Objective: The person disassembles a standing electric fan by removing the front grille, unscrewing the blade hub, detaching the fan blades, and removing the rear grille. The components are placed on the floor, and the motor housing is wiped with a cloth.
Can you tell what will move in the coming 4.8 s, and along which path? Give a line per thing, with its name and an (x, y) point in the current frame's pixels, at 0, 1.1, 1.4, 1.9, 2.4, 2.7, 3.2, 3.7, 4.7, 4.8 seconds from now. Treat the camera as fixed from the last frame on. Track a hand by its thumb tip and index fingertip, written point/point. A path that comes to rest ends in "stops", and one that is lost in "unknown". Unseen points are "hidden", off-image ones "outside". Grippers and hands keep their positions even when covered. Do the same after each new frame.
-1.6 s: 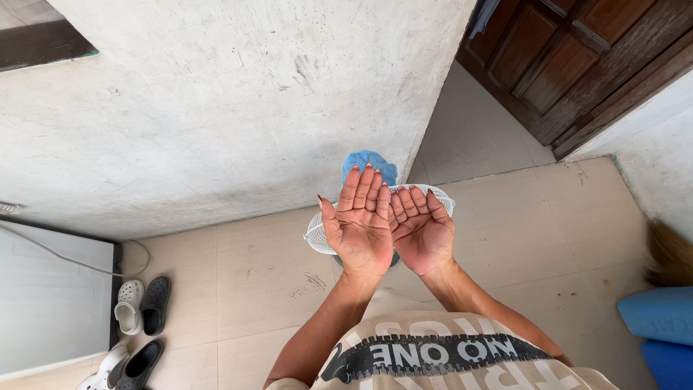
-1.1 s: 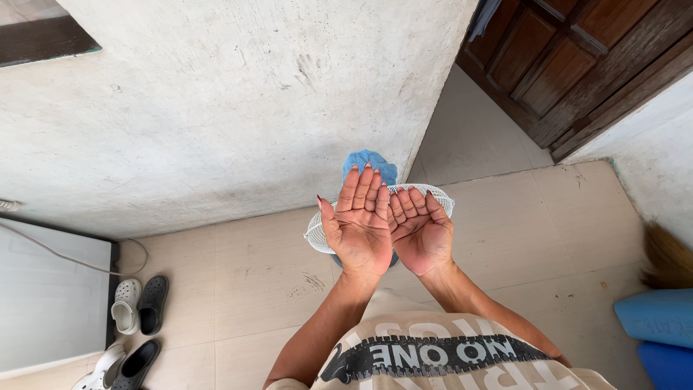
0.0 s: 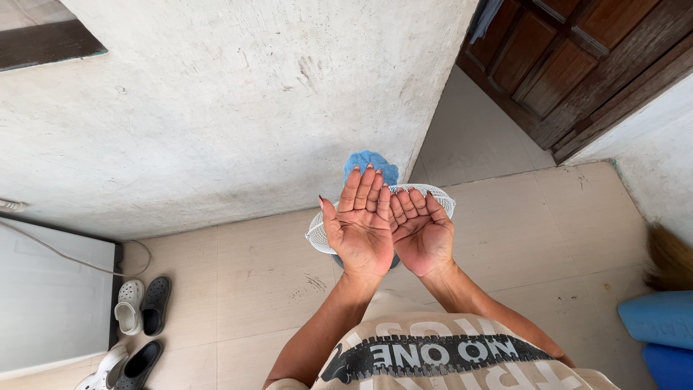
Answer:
left hand: (321, 201)/(358, 171) (343, 214)/(370, 180) (350, 214)/(371, 184) (341, 209)/(358, 186) (310, 215)/(323, 198) (294, 226)/(305, 209) (277, 244)/(285, 225) (273, 249)/(284, 233) (285, 244)/(298, 229) (286, 244)/(299, 229)
right hand: (429, 196)/(417, 194) (469, 181)/(447, 185) (466, 175)/(443, 179) (473, 182)/(448, 182) (431, 185)/(416, 187) (382, 188)/(368, 189) (311, 216)/(307, 212) (301, 230)/(298, 222) (278, 245)/(303, 241) (281, 246)/(302, 238)

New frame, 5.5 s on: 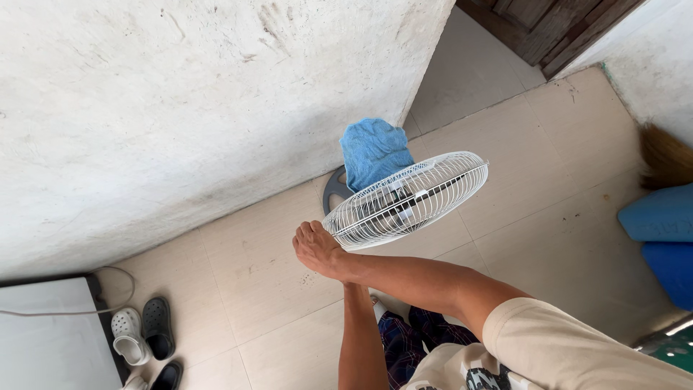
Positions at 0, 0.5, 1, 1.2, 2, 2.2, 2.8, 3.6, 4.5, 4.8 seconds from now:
left hand: (309, 256)/(316, 235) (316, 256)/(312, 238) (343, 251)/(307, 245) (341, 255)/(312, 237) (470, 230)/(439, 193) (484, 222)/(461, 186) (522, 190)/(514, 158) (525, 188)/(518, 155) (506, 190)/(486, 155) (478, 186)/(469, 159)
right hand: (313, 248)/(312, 238) (318, 249)/(321, 245) (337, 237)/(338, 215) (355, 228)/(345, 209) (439, 188)/(437, 170) (452, 182)/(450, 164) (488, 151)/(489, 143) (478, 156)/(480, 170) (475, 161)/(473, 171) (479, 164)/(475, 178)

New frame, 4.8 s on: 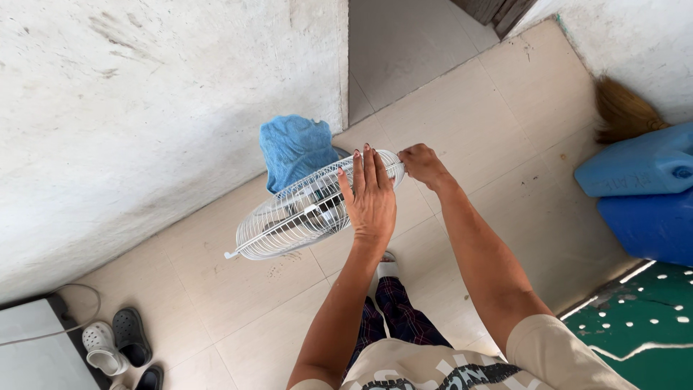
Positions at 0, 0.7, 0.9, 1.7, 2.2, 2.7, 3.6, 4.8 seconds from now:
left hand: (389, 180)/(373, 154) (378, 176)/(378, 166) (378, 176)/(379, 167) (386, 178)/(384, 170) (393, 206)/(392, 188) (304, 272)/(280, 271) (312, 237)/(262, 237) (373, 205)/(359, 207)
right hand: (400, 153)/(400, 167) (408, 154)/(399, 160) (408, 155)/(399, 162) (396, 192)/(403, 166) (404, 184)/(414, 162) (387, 183)/(407, 156) (382, 181)/(403, 161) (406, 189)/(416, 164)

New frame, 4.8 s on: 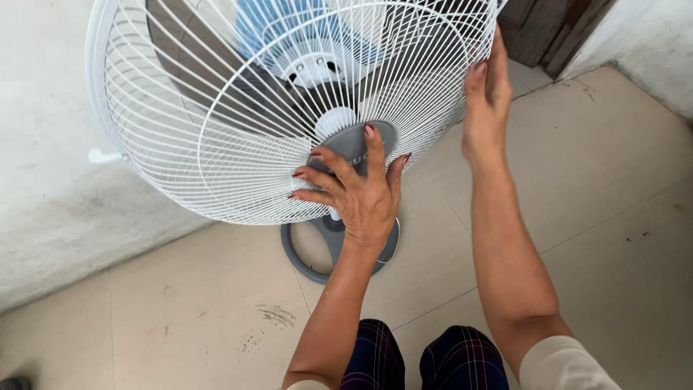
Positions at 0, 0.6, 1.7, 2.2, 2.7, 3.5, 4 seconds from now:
left hand: (402, 153)/(373, 128) (398, 153)/(361, 130) (400, 155)/(360, 131) (401, 153)/(358, 131) (401, 158)/(364, 133) (234, 236)/(246, 208) (224, 225)/(204, 217)
right hand: (479, 69)/(491, 32) (437, 136)/(421, 129) (413, 140)/(394, 150) (417, 140)/(395, 145) (451, 151)/(397, 129) (435, 143)/(425, 124) (361, 179)/(319, 169)

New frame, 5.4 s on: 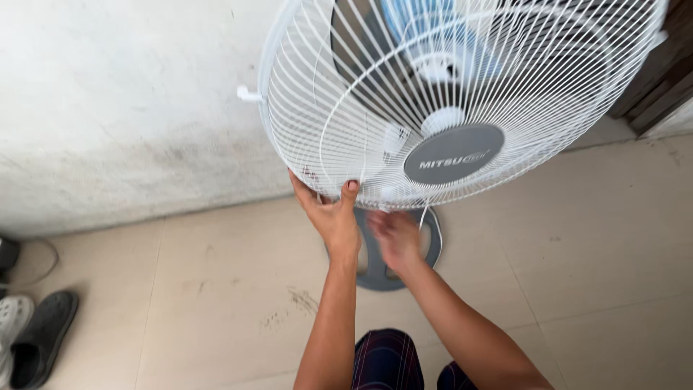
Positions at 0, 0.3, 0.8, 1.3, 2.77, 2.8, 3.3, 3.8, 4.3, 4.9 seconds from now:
white wire front fan grille: (449, 103) (456, 85) (454, 97) (457, 96) (454, 97) (454, 96) (503, 77) outside outside outside
left hand: (356, 180)/(292, 168) (358, 183)/(289, 172) (358, 185)/(287, 176) (370, 192)/(292, 189) (354, 190)/(287, 183) (353, 190)/(287, 182) (349, 182)/(250, 155) (437, 236)/(369, 158) (568, 251)/(581, 179) outside
right hand: (397, 208)/(389, 200) (577, 192)/(572, 189) (608, 115)/(633, 90) (579, 113)/(638, 82) (555, 143)/(625, 110) (554, 143)/(625, 109) (641, 129)/outside outside outside outside

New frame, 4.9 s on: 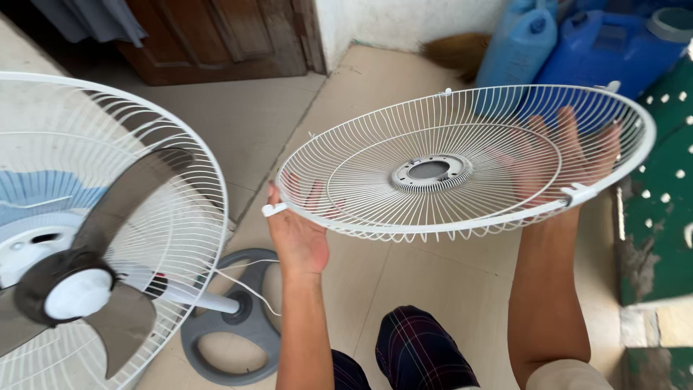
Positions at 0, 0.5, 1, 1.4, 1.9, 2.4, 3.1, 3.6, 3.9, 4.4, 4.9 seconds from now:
white wire front fan grille: (449, 165) (442, 202) (442, 212) (434, 220) (427, 221) (427, 224) (426, 223) (427, 224) (426, 233) stops
left hand: (269, 190)/(295, 166) (346, 196)/(344, 165) (362, 198)/(367, 194) (368, 223)/(362, 209) (371, 240)/(368, 234) (381, 232)/(365, 231) (381, 233)/(368, 232) (389, 227)/(374, 224) (392, 222)/(378, 218) (393, 206)/(385, 197) (317, 208)/(311, 190)
right hand: (619, 115)/(555, 96) (551, 222)/(543, 206) (522, 256)/(525, 238) (505, 254)/(508, 240) (486, 231)/(489, 221) (479, 226)/(484, 217) (474, 227)/(482, 219) (472, 223)/(492, 232) (470, 228)/(497, 229) (420, 197)/(428, 190) (341, 172)/(342, 157)

